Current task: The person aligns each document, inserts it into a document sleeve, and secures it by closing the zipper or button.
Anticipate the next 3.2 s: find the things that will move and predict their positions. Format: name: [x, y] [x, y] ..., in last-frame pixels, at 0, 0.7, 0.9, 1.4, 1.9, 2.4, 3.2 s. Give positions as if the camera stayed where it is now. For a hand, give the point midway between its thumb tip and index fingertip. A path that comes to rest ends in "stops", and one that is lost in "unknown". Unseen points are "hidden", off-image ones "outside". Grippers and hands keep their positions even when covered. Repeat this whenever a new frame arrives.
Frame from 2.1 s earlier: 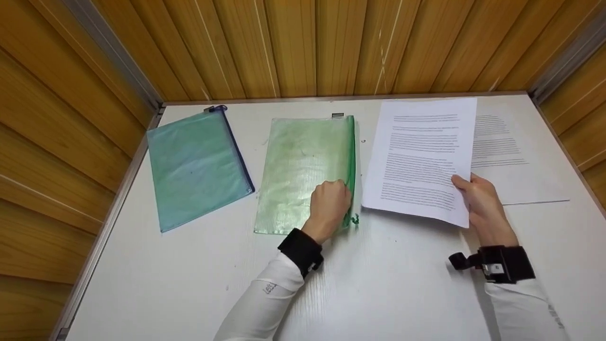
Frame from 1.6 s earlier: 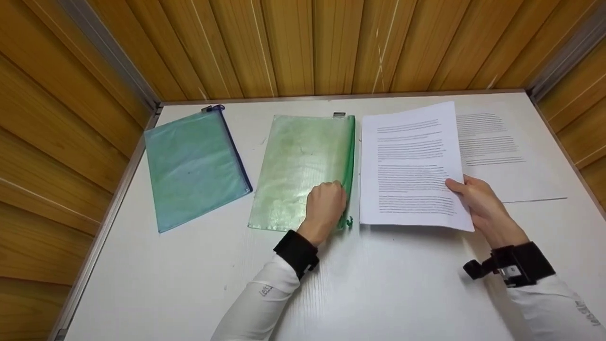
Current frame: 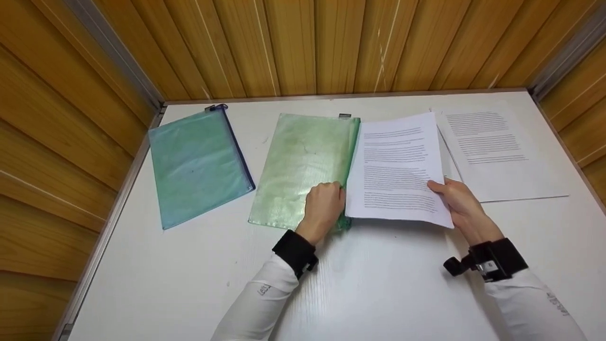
printed white document: [396, 170] [394, 169] [394, 169] [390, 168] [370, 171] [362, 175] hidden
right hand: [429, 182] [430, 181] [430, 178] [425, 176] [403, 181] [407, 184] unknown

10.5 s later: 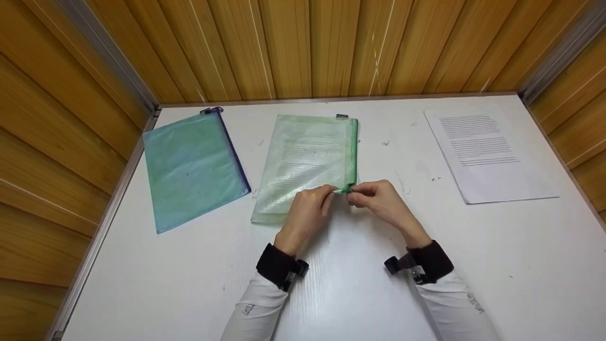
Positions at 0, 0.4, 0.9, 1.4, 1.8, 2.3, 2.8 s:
light green zipper pouch: [307, 165] [307, 165] [308, 167] [314, 168] [326, 165] [335, 162] hidden
printed white document: [304, 164] [304, 165] [305, 166] [311, 168] [323, 164] [332, 161] hidden
left hand: [340, 195] [342, 197] [345, 201] [345, 201] [332, 201] [316, 197] unknown
right hand: [353, 198] [361, 195] [366, 192] [371, 190] [380, 188] [390, 185] unknown

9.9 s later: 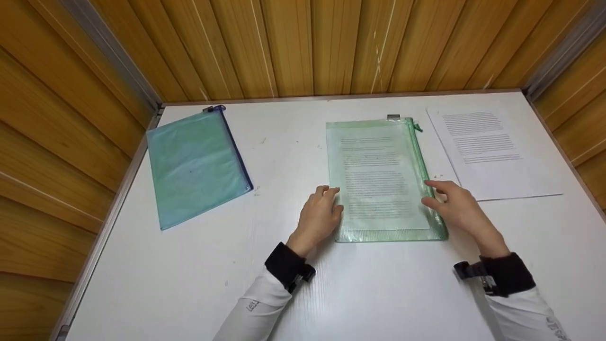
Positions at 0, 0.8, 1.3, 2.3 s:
light green zipper pouch: [381, 178] [381, 174] [383, 166] hidden
printed white document: [377, 176] [377, 172] [379, 164] hidden
left hand: [346, 200] [357, 229] [362, 220] unknown
right hand: [428, 194] [408, 220] [410, 211] unknown

